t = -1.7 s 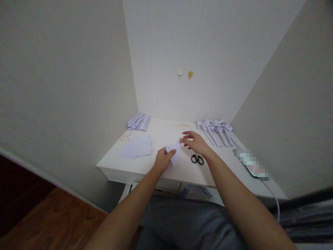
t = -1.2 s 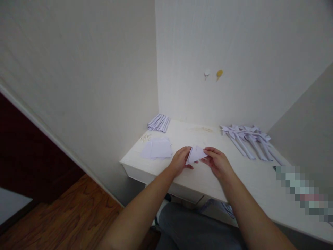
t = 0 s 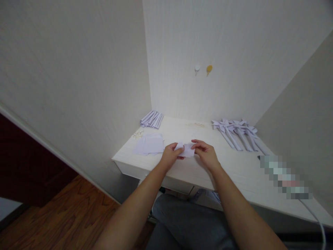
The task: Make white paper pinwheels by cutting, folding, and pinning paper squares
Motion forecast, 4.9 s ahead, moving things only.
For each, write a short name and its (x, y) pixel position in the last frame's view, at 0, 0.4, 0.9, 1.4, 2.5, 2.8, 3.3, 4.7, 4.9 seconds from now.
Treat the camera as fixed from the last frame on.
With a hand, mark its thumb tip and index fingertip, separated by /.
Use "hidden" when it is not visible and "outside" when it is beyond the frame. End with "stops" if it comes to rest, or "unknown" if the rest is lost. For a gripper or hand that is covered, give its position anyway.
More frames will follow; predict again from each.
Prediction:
white paper square with slits: (186, 150) (183, 151) (132, 139) (131, 139) (190, 140) (206, 142) (213, 149) (203, 158) (203, 164)
small white pin: hidden hidden hidden hidden (224, 150) (233, 157) (240, 163) (213, 154) (207, 155)
left hand: (185, 149)/(184, 147) (181, 149)/(178, 150) (129, 138)/(129, 137) (129, 139)/(129, 139) (200, 139)/(188, 129) (217, 143)/(202, 133) (221, 147)/(207, 136) (202, 154)/(204, 151) (199, 158)/(203, 154)
right hand: (190, 146)/(191, 146) (192, 148)/(189, 147) (144, 131)/(147, 128) (136, 129)/(139, 126) (231, 156)/(227, 157) (236, 161)/(233, 146) (239, 166)/(236, 150) (216, 155)/(212, 155) (211, 155)/(207, 155)

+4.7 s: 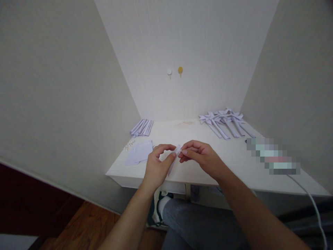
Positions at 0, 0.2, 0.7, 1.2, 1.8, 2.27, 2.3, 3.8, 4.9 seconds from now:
white paper square with slits: (174, 156) (178, 162) (172, 162) (173, 155) (178, 164) (182, 168) (182, 168) (179, 173) (131, 211)
left hand: (175, 153)/(176, 149) (176, 157)/(179, 152) (173, 154)/(176, 153) (173, 151)/(177, 152) (176, 152)/(177, 151) (178, 157)/(181, 157) (178, 157)/(181, 157) (176, 155)/(174, 154) (134, 195)/(130, 210)
right hand: (182, 151)/(182, 151) (180, 152)/(181, 153) (175, 153)/(177, 153) (179, 156)/(179, 154) (186, 157)/(184, 156) (190, 158)/(186, 158) (190, 158)/(187, 158) (187, 159)/(184, 160) (142, 190)/(142, 199)

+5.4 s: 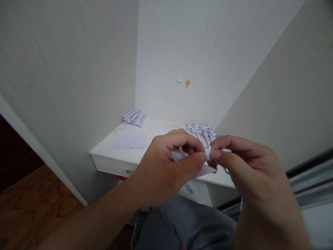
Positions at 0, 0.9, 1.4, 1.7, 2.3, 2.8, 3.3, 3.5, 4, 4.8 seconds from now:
white paper square with slits: (202, 160) (203, 145) (206, 147) (205, 146) (187, 130) (163, 143) (162, 145) (159, 144) (160, 143) (166, 134)
small white pin: hidden hidden (234, 147) (218, 158) hidden hidden hidden hidden (173, 149) hidden
left hand: (203, 155)/(209, 160) (195, 146)/(190, 131) (190, 152)/(206, 154) (194, 148)/(206, 148) (167, 126)/(162, 122) (163, 139)/(162, 141) (164, 146)/(161, 144) (162, 143)/(160, 142) (162, 143)/(160, 142) (170, 133)/(167, 131)
right hand: (209, 153)/(208, 160) (228, 137)/(228, 141) (237, 129)/(221, 148) (220, 152)/(210, 173) (194, 142)/(195, 149) (166, 149)/(167, 151) (166, 153)/(168, 153) (169, 152)/(170, 151) (187, 152)/(189, 151) (190, 159)/(192, 157)

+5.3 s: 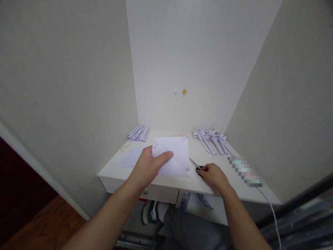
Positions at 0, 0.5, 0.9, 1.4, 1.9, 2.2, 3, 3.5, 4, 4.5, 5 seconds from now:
white paper square with slits: (171, 156) (186, 176) (186, 175) (186, 175) (186, 178) (187, 180) (181, 170) (175, 163) (179, 145) (177, 142) (174, 141)
black-handled scissors: (198, 167) hidden hidden hidden hidden hidden hidden (197, 169) (195, 164) (196, 165) (198, 160)
left hand: (174, 152)/(173, 147) (190, 173)/(191, 173) (189, 173)/(189, 173) (188, 174)/(188, 174) (189, 177)/(190, 177) (190, 178)/(189, 181) (182, 170)/(180, 171) (176, 162)/(175, 160) (182, 144)/(181, 143) (180, 141)/(178, 139) (177, 141)/(175, 139)
right hand: (199, 170)/(202, 170) (205, 158)/(198, 158) (204, 164)/(200, 165) (203, 168)/(199, 165) (199, 168)/(198, 168) (198, 167)/(197, 169) (194, 163)/(195, 166) (188, 156)/(190, 158) (197, 171)/(200, 170) (200, 169)/(201, 170) (193, 160)/(199, 164)

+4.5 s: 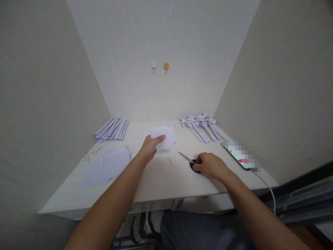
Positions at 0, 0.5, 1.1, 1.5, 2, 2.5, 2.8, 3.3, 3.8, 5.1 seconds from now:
black-handled scissors: (191, 162) (195, 159) (183, 165) stops
left hand: (168, 137)/(165, 133) (164, 137)/(161, 134) (164, 139)/(161, 136) (164, 139)/(162, 136) (164, 139)/(161, 136) (164, 139)/(162, 135) (164, 139)/(161, 136) (164, 139)/(161, 136) (164, 139)/(162, 137) (165, 142)/(162, 140)
right hand: (196, 166)/(198, 167) (188, 160)/(195, 161) (177, 170)/(182, 171) (176, 170)/(182, 171) (176, 169)/(183, 172) stops

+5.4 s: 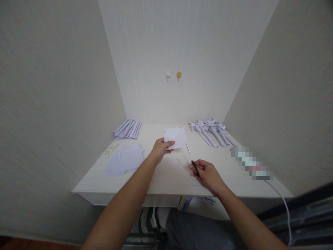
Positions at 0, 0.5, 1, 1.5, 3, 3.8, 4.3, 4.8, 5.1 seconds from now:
white paper square with slits: (175, 138) (175, 138) (171, 138) (179, 145) (185, 157) (178, 149) (173, 144) stops
black-handled scissors: (193, 162) (192, 162) (195, 163) (208, 156) (206, 159) (203, 158) (199, 164) (198, 168) (196, 168)
left hand: (176, 143)/(173, 141) (173, 138)/(173, 140) (169, 136)/(170, 136) (176, 142)/(176, 144) (184, 154)/(183, 153) unknown
right hand: (186, 165)/(193, 170) (186, 166)/(193, 170) (187, 170)/(195, 171) (197, 159)/(203, 160) (194, 163)/(199, 162) (194, 161)/(196, 163) (194, 170)/(193, 169) (191, 173)/(193, 177) (189, 173)/(193, 178)

